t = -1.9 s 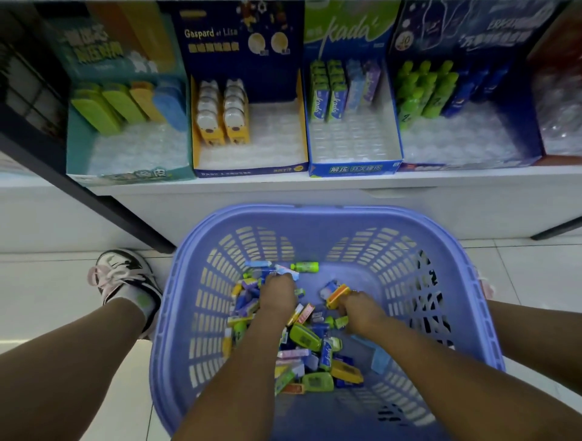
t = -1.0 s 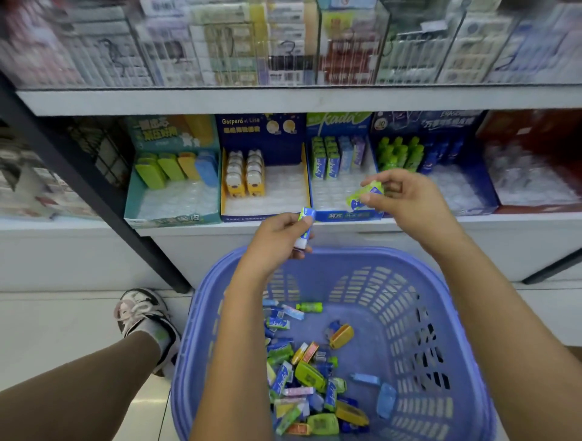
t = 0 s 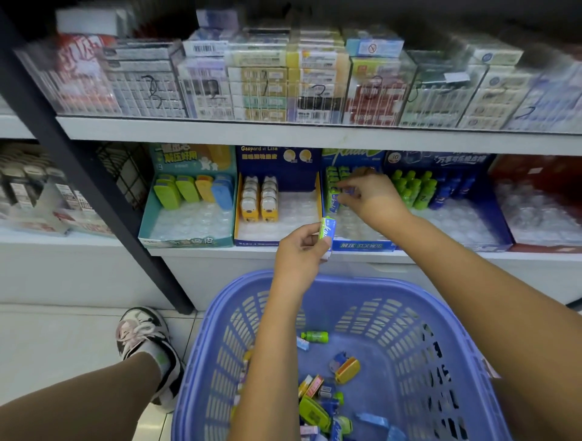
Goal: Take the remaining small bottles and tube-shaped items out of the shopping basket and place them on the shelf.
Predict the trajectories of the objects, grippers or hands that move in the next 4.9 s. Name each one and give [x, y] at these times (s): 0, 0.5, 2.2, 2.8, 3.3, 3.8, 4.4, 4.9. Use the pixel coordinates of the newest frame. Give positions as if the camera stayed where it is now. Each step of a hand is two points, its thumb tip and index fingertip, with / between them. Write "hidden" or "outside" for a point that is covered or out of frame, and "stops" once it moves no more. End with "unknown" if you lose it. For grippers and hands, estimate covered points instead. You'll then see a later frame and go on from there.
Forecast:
green and blue Kada eraser: [326, 235] [356, 191] [348, 201] stops
yellow rounded case eraser: [347, 370] [347, 370] [345, 370] [344, 356] [297, 235] [203, 183] [204, 194] [203, 188]
yellow rounded case eraser: hidden hidden hidden [316, 371] [245, 262] [160, 229] [162, 225] [176, 213]
left hand: [328, 236]/[327, 224] [358, 239]/[349, 214] [311, 387]/[315, 369] [317, 355]/[316, 361] [258, 250]/[253, 257] [164, 232]/[168, 228] [159, 231]/[165, 224] [169, 221]/[172, 211]
right hand: [338, 193]/[336, 185] [362, 183]/[367, 174] [353, 368]/[347, 354] [346, 351]/[357, 354] [297, 235]/[294, 224] [204, 180]/[204, 162] [206, 189]/[204, 177] [184, 172]/[180, 174]

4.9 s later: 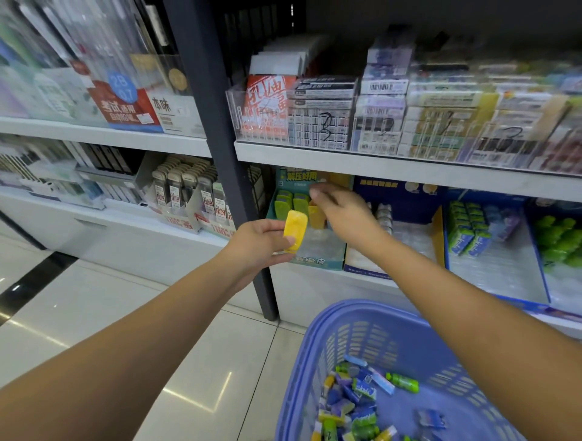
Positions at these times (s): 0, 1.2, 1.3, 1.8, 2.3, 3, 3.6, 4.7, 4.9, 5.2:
yellow rounded case eraser: [295, 230] [314, 221] stops
green rounded case eraser: outside outside outside outside outside outside [462, 362] [299, 211] stops
green rounded case eraser: outside outside outside outside outside outside [413, 378] [247, 245] [248, 239] [252, 232]
left hand: [294, 239]/[294, 228] [321, 250]/[320, 236] [335, 248]/[330, 251] [397, 399]/[395, 392] [363, 427]/[364, 426] outside [423, 377]/[422, 387] [241, 231]/[267, 245] [241, 223]/[262, 235] [249, 218]/[262, 231]
right hand: [311, 194]/[305, 194] [323, 217]/[315, 204] [345, 229]/[340, 218] [426, 428]/[416, 415] outside/[392, 434] outside [449, 357]/[448, 344] [302, 204]/[298, 194] [303, 203]/[307, 199] [298, 204]/[303, 198]

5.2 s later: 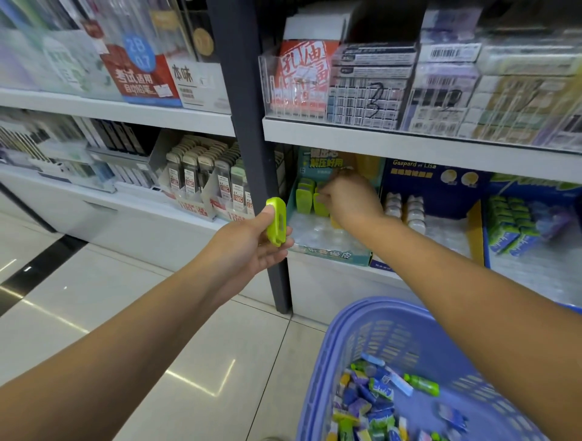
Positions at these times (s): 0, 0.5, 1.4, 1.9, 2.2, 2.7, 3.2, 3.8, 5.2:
green rounded case eraser: [276, 221] [297, 228] [302, 207] stops
green and blue Kada eraser: outside outside outside outside outside outside outside [470, 321] [490, 243]
green and blue Kada eraser: hidden hidden hidden hidden hidden hidden hidden [375, 306] [461, 271]
left hand: [273, 206]/[286, 220] [311, 232]/[294, 222] [309, 268]/[307, 230] [354, 278]/[347, 284] [415, 395]/[401, 396] outside outside [412, 315]/[412, 332] [497, 264]/[508, 274]
right hand: [321, 193]/[326, 187] [287, 209]/[291, 210] [305, 199]/[304, 195] [351, 243]/[351, 243] [433, 416]/[429, 406] outside outside [450, 313]/[455, 319] [509, 241]/[508, 232]

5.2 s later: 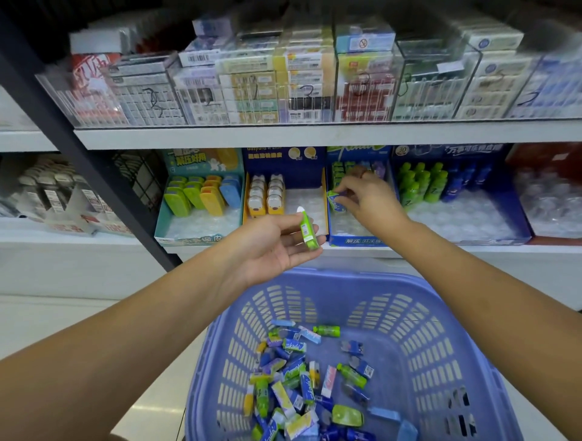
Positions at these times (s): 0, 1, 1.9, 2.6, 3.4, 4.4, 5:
green and blue Kada eraser: [307, 229] [359, 188] [355, 202] stops
light blue stick eraser: hidden hidden [311, 335] [311, 335] [317, 341] [397, 226] [382, 180]
pink and blue stick eraser: [328, 381] [328, 381] [328, 381] [328, 381] hidden [352, 228] [333, 230]
left hand: [307, 217]/[315, 223] [356, 208]/[353, 209] [333, 287]/[332, 289] [283, 357]/[287, 343] [314, 341]/[311, 331] [379, 239]/[376, 251] [338, 214]/[355, 233]
right hand: [339, 197]/[339, 190] [367, 177]/[370, 168] [338, 238]/[346, 238] [329, 377]/[324, 373] [342, 368]/[341, 366] [398, 224]/[380, 214] [385, 177]/[386, 166]

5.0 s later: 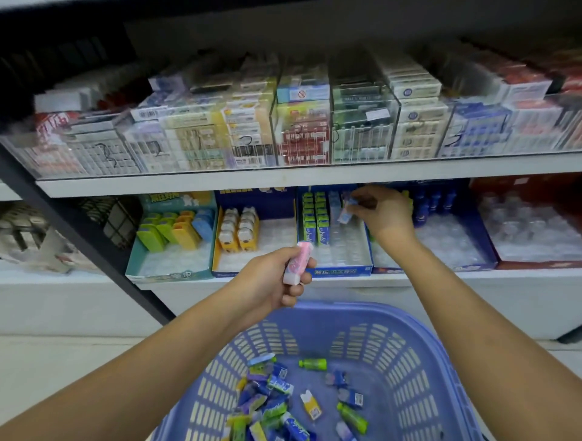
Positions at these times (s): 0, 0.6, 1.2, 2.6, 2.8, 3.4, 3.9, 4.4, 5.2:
light blue stick eraser: [346, 211] [336, 213] [336, 219] hidden [337, 225] stops
pink and blue stick eraser: [297, 263] [306, 257] [305, 242] hidden [348, 205] stops
small green bottle: [352, 417] [352, 417] [352, 417] [352, 417] [352, 417] [341, 413] [350, 396] [353, 334] [375, 267]
small green bottle: [313, 364] [313, 364] [313, 364] [313, 364] [313, 364] [313, 364] [322, 370] [332, 342] [349, 287]
left hand: [299, 248]/[315, 267] [304, 258]/[319, 262] [317, 254]/[307, 256] [321, 302]/[311, 312] [293, 362]/[277, 375] [278, 388]/[281, 384] [310, 376]/[313, 361] [332, 339]/[333, 342] [382, 285]/[378, 285]
right hand: [350, 207]/[351, 196] [338, 206]/[339, 200] [328, 206]/[330, 208] [331, 232]/[342, 230] [313, 355]/[325, 347] [344, 419]/[347, 414] [356, 404]/[352, 393] [366, 336]/[345, 331] [379, 266]/[365, 250]

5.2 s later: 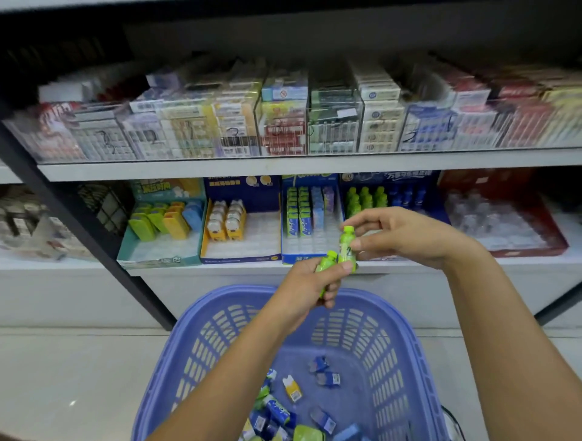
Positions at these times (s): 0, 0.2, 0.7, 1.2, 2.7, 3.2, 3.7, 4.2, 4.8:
small green bottle: [346, 248] [362, 228] [369, 216] stops
small green bottle: [325, 269] [331, 266] [322, 260] [341, 245] [383, 216] stops
small dark blue eraser with clear cap: [317, 365] [317, 365] [317, 365] [317, 365] [317, 365] [307, 356] [296, 346] [285, 337] [254, 252]
small dark blue eraser with clear cap: [328, 379] [328, 379] [328, 379] [328, 379] [328, 379] [316, 366] [303, 352] [290, 338] [280, 248]
left hand: [352, 265]/[350, 266] [355, 256]/[354, 267] [317, 251]/[342, 254] [337, 250]/[344, 244] [319, 313]/[322, 310] [275, 416]/[281, 388] [267, 383]/[273, 387] [278, 334]/[283, 338] [242, 235]/[252, 239]
right hand: [349, 248]/[338, 235] [362, 224]/[362, 216] [365, 214]/[369, 200] [361, 208]/[365, 208] [337, 253]/[350, 256] [321, 374]/[308, 348] [330, 384]/[316, 362] [282, 347]/[282, 345] [270, 233]/[261, 250]

